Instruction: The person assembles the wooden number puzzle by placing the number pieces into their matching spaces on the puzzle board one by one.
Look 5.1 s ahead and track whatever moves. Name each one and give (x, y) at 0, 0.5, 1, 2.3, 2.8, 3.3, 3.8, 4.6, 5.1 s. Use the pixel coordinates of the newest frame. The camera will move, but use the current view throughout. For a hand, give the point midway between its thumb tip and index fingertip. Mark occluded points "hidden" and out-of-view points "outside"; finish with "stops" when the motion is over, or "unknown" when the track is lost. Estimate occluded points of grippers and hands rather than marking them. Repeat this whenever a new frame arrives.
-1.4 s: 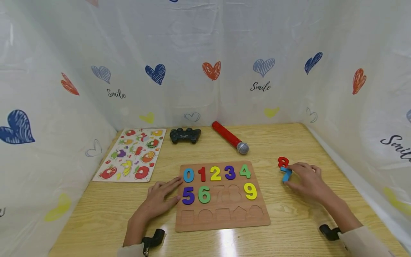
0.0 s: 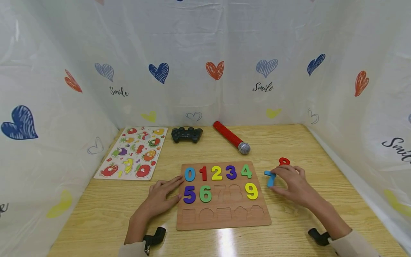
blue number 7 piece: (271, 178) (263, 180) (254, 182) (237, 187) (230, 188) (225, 189) (221, 191) stops
right hand: (271, 183) (262, 184) (253, 187) (234, 192) (227, 193) (222, 194) (219, 194) (229, 188) (247, 182)

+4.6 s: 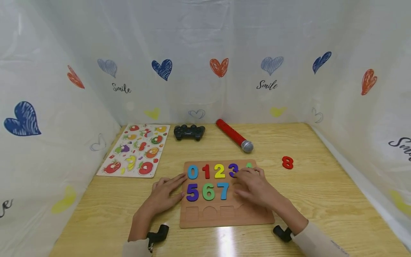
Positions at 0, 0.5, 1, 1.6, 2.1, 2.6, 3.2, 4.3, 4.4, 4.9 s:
red number 8 piece: (288, 163) (288, 163) (288, 163) (288, 163) (289, 164) (289, 162) (289, 161) (282, 167) (281, 168) (277, 171)
right hand: (233, 187) (250, 181) (263, 175) (275, 170) (282, 166) (286, 164) (287, 163) (280, 170) (279, 171) (275, 174)

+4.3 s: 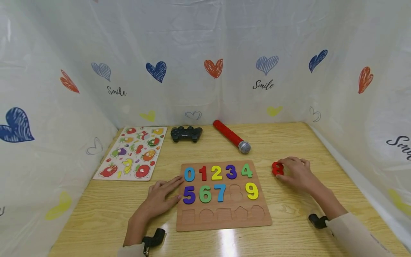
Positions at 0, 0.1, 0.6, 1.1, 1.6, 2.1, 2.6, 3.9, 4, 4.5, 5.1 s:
red number 8 piece: (278, 168) (277, 169) (273, 172) (270, 174) (267, 175) (264, 178) (261, 180) (246, 187) (245, 188) (240, 190) (236, 192)
right hand: (277, 171) (276, 172) (272, 175) (270, 176) (267, 179) (263, 181) (260, 183) (245, 191) (244, 192) (239, 194) (234, 195)

